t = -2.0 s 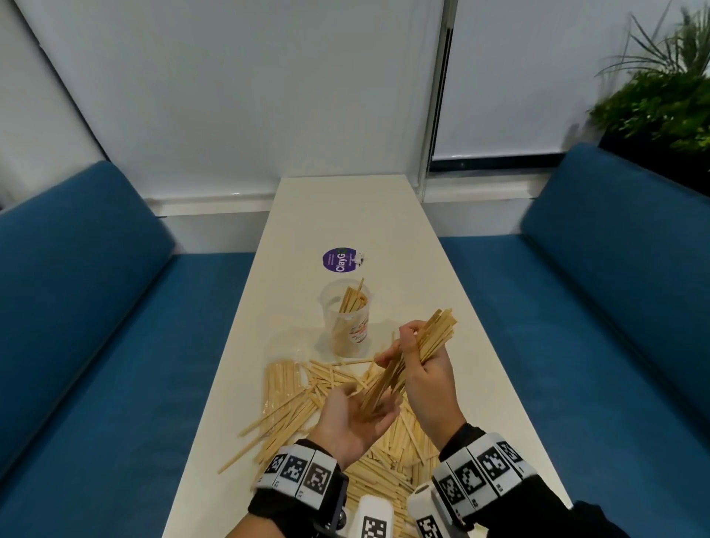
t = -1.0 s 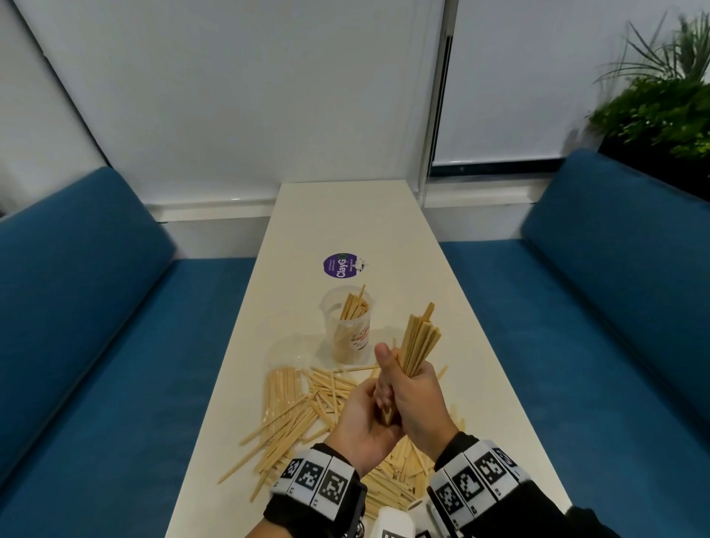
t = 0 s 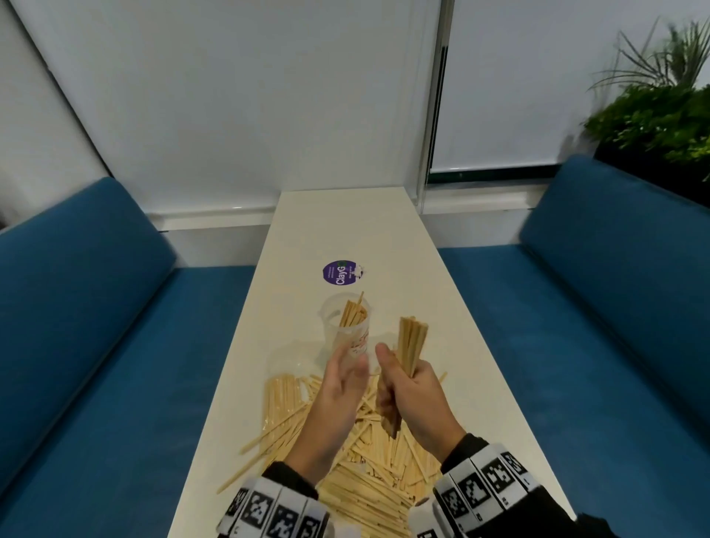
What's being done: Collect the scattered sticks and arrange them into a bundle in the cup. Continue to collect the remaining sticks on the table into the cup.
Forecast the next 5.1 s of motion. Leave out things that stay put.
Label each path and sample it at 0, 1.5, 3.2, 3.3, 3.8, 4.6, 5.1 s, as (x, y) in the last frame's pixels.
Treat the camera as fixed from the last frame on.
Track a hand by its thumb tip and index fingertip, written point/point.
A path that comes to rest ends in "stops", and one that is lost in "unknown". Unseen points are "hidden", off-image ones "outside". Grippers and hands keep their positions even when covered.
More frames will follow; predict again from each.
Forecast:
bundle of wooden sticks: (405, 368) (375, 384) hidden hidden hidden hidden hidden
left hand: (362, 357)/(357, 336) (379, 352)/(372, 366) unknown
right hand: (376, 345)/(383, 391) (347, 397)/(359, 399) unknown

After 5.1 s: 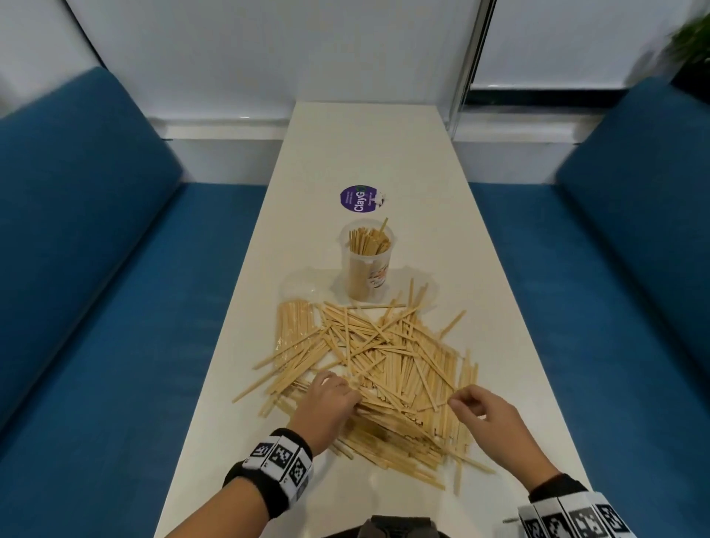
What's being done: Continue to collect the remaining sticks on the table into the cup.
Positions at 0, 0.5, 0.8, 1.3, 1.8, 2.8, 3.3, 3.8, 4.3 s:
bundle of wooden sticks: (375, 413) (404, 345) (425, 340) (453, 311) (413, 316) (537, 371) (518, 376) (437, 353) (428, 342)
left hand: (351, 442)/(358, 429) (387, 360)/(404, 349) (407, 358)/(419, 332) (362, 333)/(381, 339) (390, 333)/(414, 324) (409, 362)/(363, 339) (385, 360)/(373, 360) (399, 362)/(396, 370) (413, 366)/(411, 338)
right hand: (450, 401)/(448, 407) (385, 363)/(387, 329) (407, 335)/(381, 335) (453, 285)/(435, 299) (390, 297)/(381, 288) (514, 344)/(537, 391) (495, 353)/(506, 390) (405, 340)/(407, 358) (404, 328)/(397, 345)

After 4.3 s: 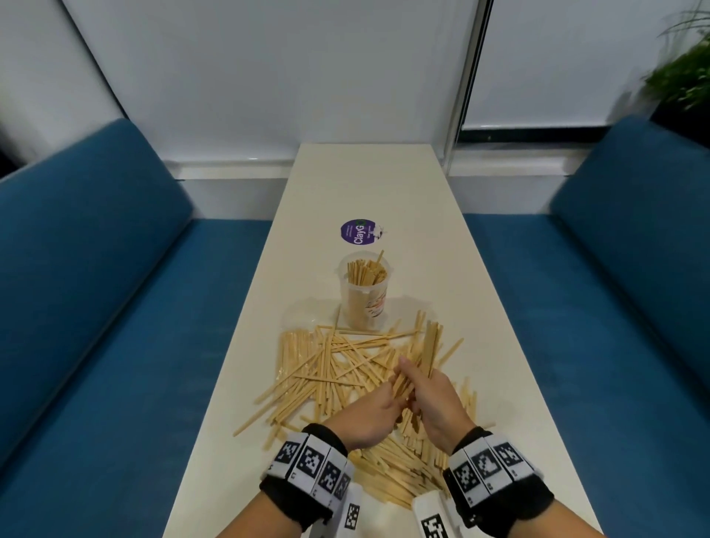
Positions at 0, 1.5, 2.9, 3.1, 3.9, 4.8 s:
bundle of wooden sticks: (423, 369) (409, 345) (399, 349) (399, 349) (385, 347) (371, 322)
left hand: (408, 393)/(407, 365) (384, 373)/(402, 372) (401, 380)/(406, 381) (406, 381)/(404, 389) (329, 339)/(375, 349) (370, 350)/(380, 345)
right hand: (399, 356)/(393, 373) (391, 315)/(389, 349) (384, 309)/(408, 252) (385, 316)/(393, 322) (374, 314)/(393, 342) (340, 308)/(358, 321)

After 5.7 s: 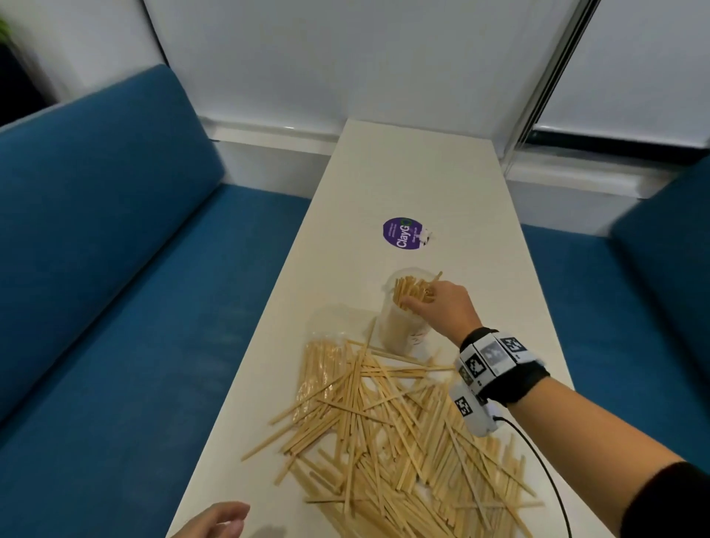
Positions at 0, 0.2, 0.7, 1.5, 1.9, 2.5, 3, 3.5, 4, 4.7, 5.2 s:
bundle of wooden sticks: hidden hidden hidden (438, 470) (445, 436) (437, 477) (469, 459) (503, 431) (471, 438) (395, 428) (352, 475)
left hand: outside/(254, 534) (308, 526)/(306, 481) (391, 518)/(415, 497) (424, 469)/(446, 448) (460, 447)/(466, 428) (442, 401)/(467, 398) (386, 387)/(401, 347) (437, 431)/(472, 434) (450, 453)/(479, 456) (423, 421)/(446, 439) (345, 418)/(353, 445)
right hand: (404, 294)/(430, 307) (392, 303)/(412, 302) (495, 498)/(495, 502) (501, 520)/(494, 506) (414, 487)/(415, 436) (413, 501)/(415, 489) (447, 464)/(475, 509) (464, 429)/(440, 455) (442, 421)/(448, 450) (393, 452)/(382, 444) (423, 478)/(427, 479)

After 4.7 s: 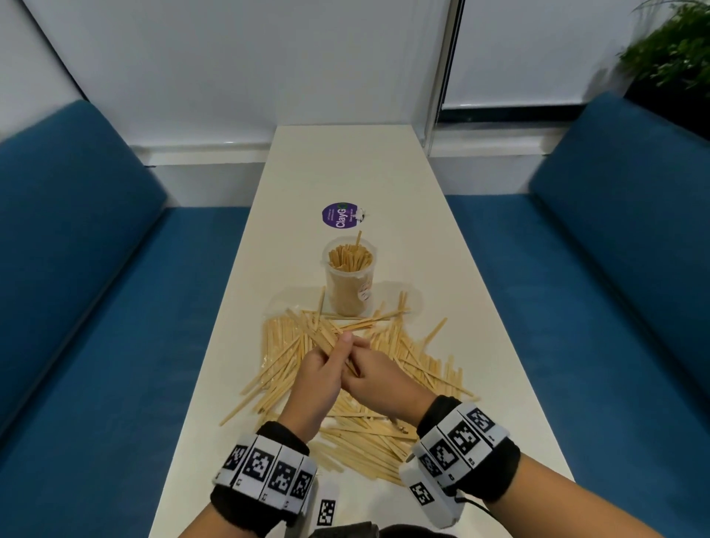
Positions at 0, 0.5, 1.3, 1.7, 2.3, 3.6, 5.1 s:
bundle of wooden sticks: (330, 345) (308, 398) (330, 420) (344, 384) (354, 375) (324, 336) (374, 365)
left hand: (349, 332)/(371, 344) (297, 358)/(304, 373) (361, 379)/(351, 392) (358, 343)/(343, 345) (342, 329)/(360, 349) (308, 292)/(318, 299) (390, 357)/(390, 336)
right hand: (330, 363)/(323, 362) (370, 391)/(377, 396) (382, 400)/(394, 422) (355, 384)/(357, 411) (356, 370)/(351, 361) (374, 349)/(364, 369) (359, 320)/(343, 334)

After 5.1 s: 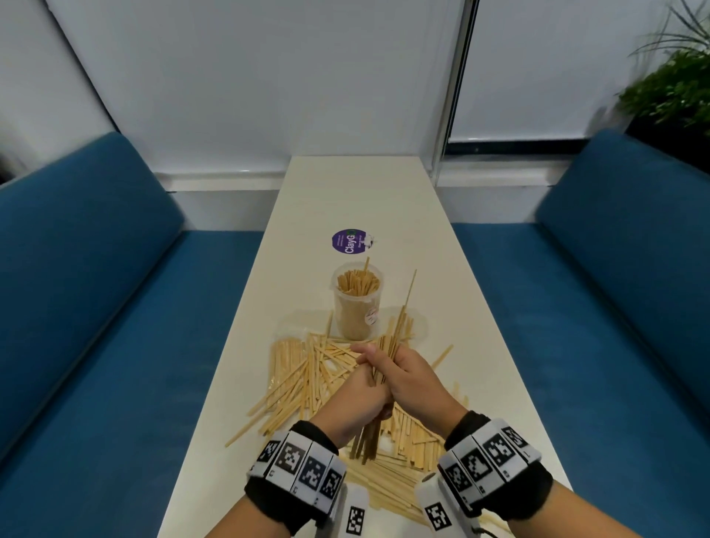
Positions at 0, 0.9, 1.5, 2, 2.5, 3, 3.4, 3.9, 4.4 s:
bundle of wooden sticks: (379, 388) (379, 355) (385, 344) (400, 331) (376, 336) (387, 284) (378, 271) hidden hidden
left hand: (395, 381)/(395, 360) (376, 363)/(397, 357) (362, 337)/(394, 341) (390, 374)/(394, 344) (373, 375)/(379, 378) (334, 384)/(318, 346) (255, 442)/(262, 429) (295, 434)/(302, 429) (361, 467)/(365, 451)
right hand: (365, 342)/(349, 357) (349, 328)/(363, 329) (340, 336)/(354, 367) (375, 308)/(374, 356) (348, 332)/(361, 314) (374, 273)/(376, 284) (370, 261)/(376, 274) (348, 291)/(345, 260) (376, 313)/(371, 277)

